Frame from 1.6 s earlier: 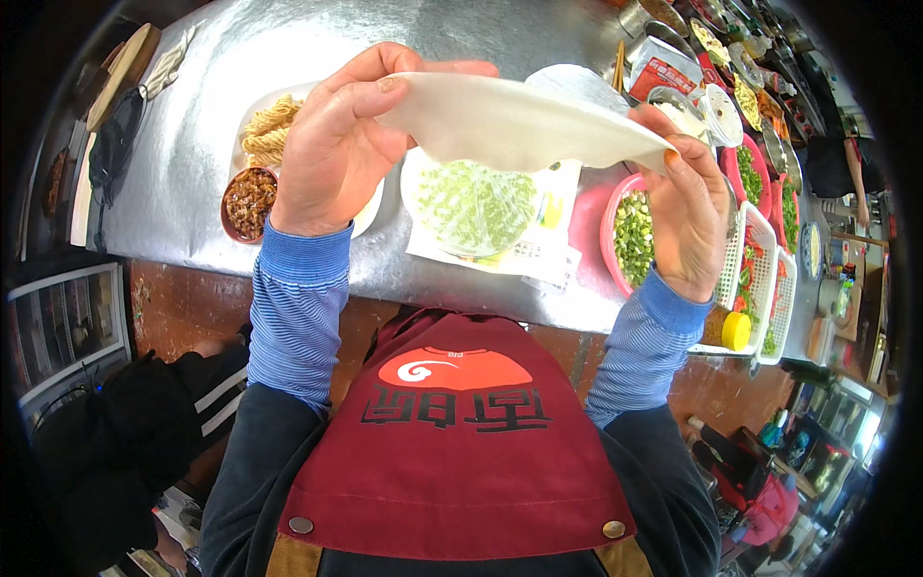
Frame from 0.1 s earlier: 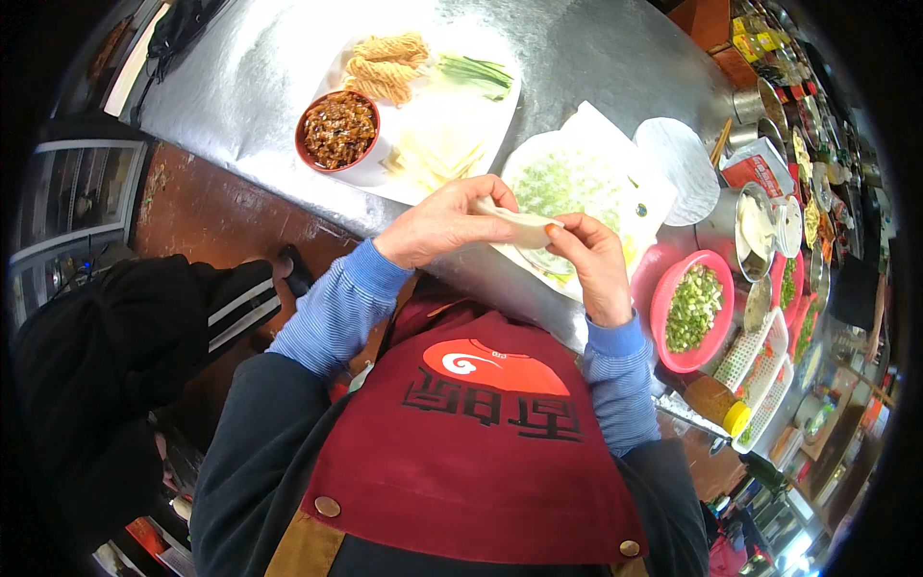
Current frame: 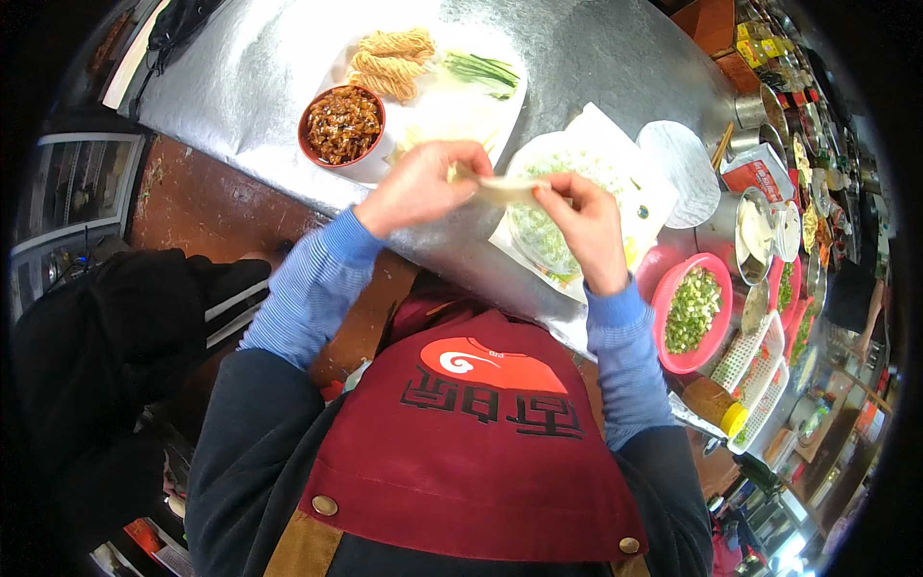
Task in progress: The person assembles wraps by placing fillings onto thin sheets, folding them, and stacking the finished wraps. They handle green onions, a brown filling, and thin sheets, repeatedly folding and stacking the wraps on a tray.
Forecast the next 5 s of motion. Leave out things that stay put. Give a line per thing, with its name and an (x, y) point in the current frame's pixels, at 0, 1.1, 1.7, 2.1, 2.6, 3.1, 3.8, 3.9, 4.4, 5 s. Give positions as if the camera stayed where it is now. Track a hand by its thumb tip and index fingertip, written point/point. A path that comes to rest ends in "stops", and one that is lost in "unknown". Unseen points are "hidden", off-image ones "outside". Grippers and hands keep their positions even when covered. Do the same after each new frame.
thin white wrapper: (505, 188) (462, 124) stops
round translucent plastic sheet: (565, 173) (573, 206) (577, 202) (581, 192) (620, 117) (684, 126) (677, 113) (677, 113) (653, 97) (667, 147)
left hand: (479, 189)/(484, 179) (531, 259)/(542, 244) (547, 257)/(547, 254) (553, 226)/(546, 225) (673, 71)/(662, 63) (692, 141)/(683, 135) (540, 210)/(545, 207) (515, 240)/(523, 235) (464, 271)/(473, 264) (495, 236)/(510, 205)
right hand: (537, 191)/(535, 186) (577, 339)/(580, 333) (590, 340)/(593, 334) (590, 339)/(592, 333) (595, 348)/(598, 341) (604, 360)/(609, 354) (633, 266)/(636, 257) (663, 204)/(661, 196) (689, 142)/(698, 144) (646, 185)/(646, 171)

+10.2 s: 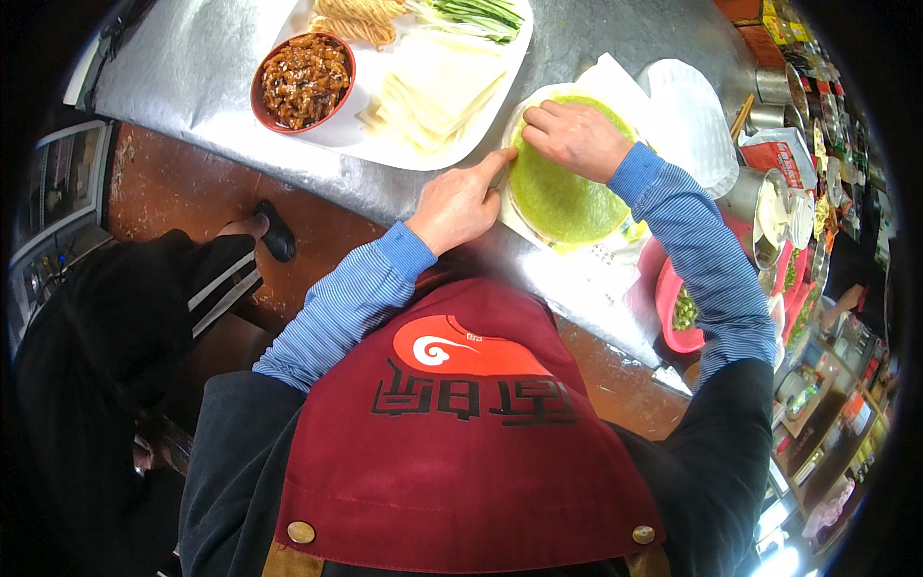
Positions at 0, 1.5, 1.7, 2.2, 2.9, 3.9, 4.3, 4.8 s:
thin green wrapper: (570, 180) (569, 182) (574, 175) (580, 177) (584, 187) (592, 192) (573, 176) (592, 197)
left hand: (491, 194)/(509, 155) (489, 195)/(508, 152) (487, 192)/(506, 151) (572, 113)/(596, 113) (609, 153)/(609, 154) (655, 166)/(655, 165) (588, 100)/(577, 94) (588, 109)/(580, 104)
right hand: (547, 145)/(540, 133) (562, 162)/(555, 153) (572, 167)/(566, 156) (577, 178)/(576, 169) (599, 211)/(604, 202) (609, 243)/(609, 223) (611, 273)/(615, 256) (604, 256)/(613, 246)

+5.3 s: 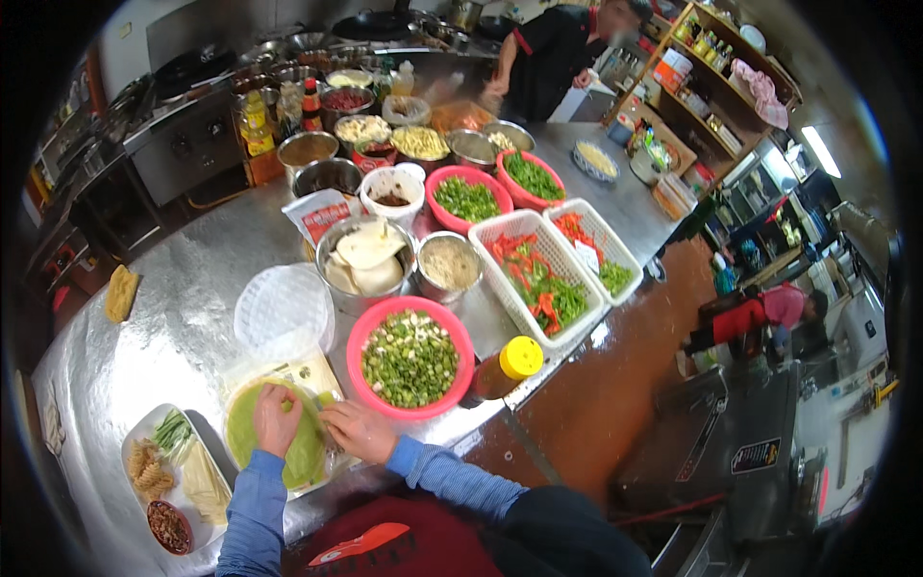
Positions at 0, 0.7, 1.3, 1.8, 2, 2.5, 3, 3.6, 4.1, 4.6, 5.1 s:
thin green wrapper: (300, 433) (299, 426) (303, 446) (305, 446) (303, 447) (305, 452) (340, 477) (189, 472) stops
left hand: (295, 400)/(291, 401) (293, 416)/(292, 415) (289, 458)/(286, 457) (300, 490)/(295, 483) (289, 492)/(282, 486) (285, 491)/(277, 480) (338, 499)/(321, 455) (188, 494)/(185, 478) (245, 503)/(244, 496) (269, 474)/(265, 467) (267, 477)/(260, 471)
right hand: (332, 426)/(323, 415) (312, 404)/(299, 396) (332, 430)/(318, 425) (333, 450)/(321, 442) (298, 434)/(283, 422) (315, 442)/(311, 436) (337, 468)/(334, 460) (212, 481)/(203, 480) (312, 435)/(307, 428) (273, 443)/(271, 438) (342, 411)/(340, 402)

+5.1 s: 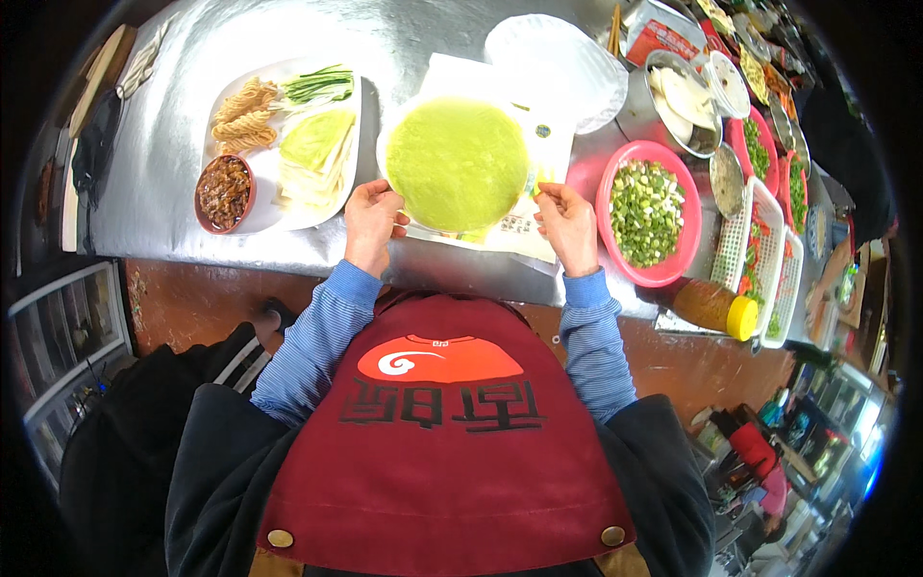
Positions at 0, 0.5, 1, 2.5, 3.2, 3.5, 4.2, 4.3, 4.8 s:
left hand: (400, 197)/(389, 185) (396, 193)/(398, 191) (401, 196)/(403, 193) (413, 189)/(412, 197) (382, 192)/(377, 204) (378, 194)/(372, 201) (379, 199)/(379, 205) (382, 200)/(381, 206) (391, 197)/(391, 208)
right hand: (539, 195)/(540, 185) (540, 215)/(540, 204) (456, 197)/(456, 187) (430, 184)/(432, 191) (390, 206)/(394, 199) (384, 199)/(391, 189) (394, 216)/(388, 195) (397, 212)/(392, 190) (477, 188)/(459, 159)

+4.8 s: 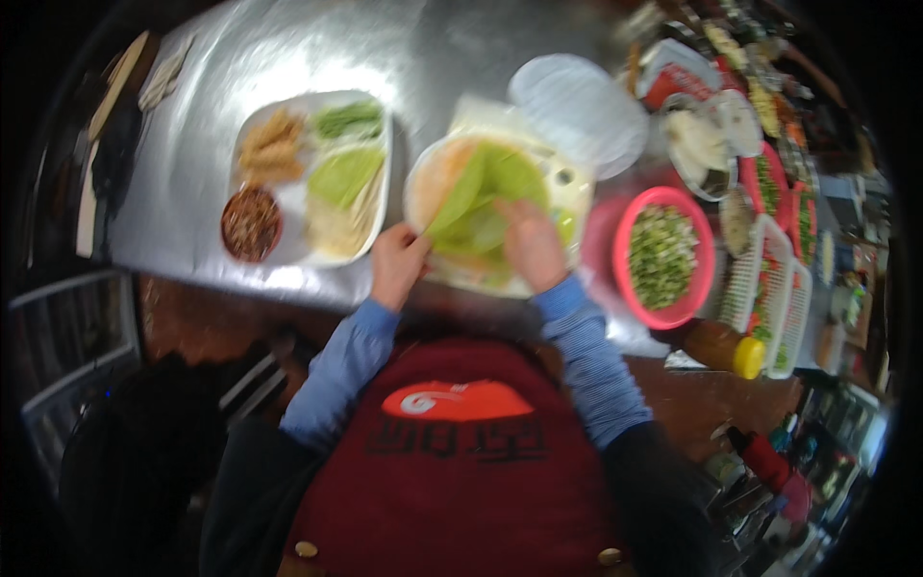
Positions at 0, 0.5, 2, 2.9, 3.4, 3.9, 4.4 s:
thin green wrapper: (487, 205) (483, 204) (490, 217) (504, 216) (478, 218) (504, 212) (460, 223)
left hand: (425, 237)/(425, 247) (437, 195)/(442, 185) (504, 169)/(501, 169) (531, 166)/(532, 161) (433, 178)/(441, 183) (421, 214)/(429, 213) (466, 193)/(457, 167)
right hand: (510, 231)/(494, 202) (493, 232)/(472, 207) (524, 238)/(518, 228) (549, 237)/(547, 234) (479, 159)/(488, 157) (494, 148)/(504, 149) (481, 169)/(485, 176)

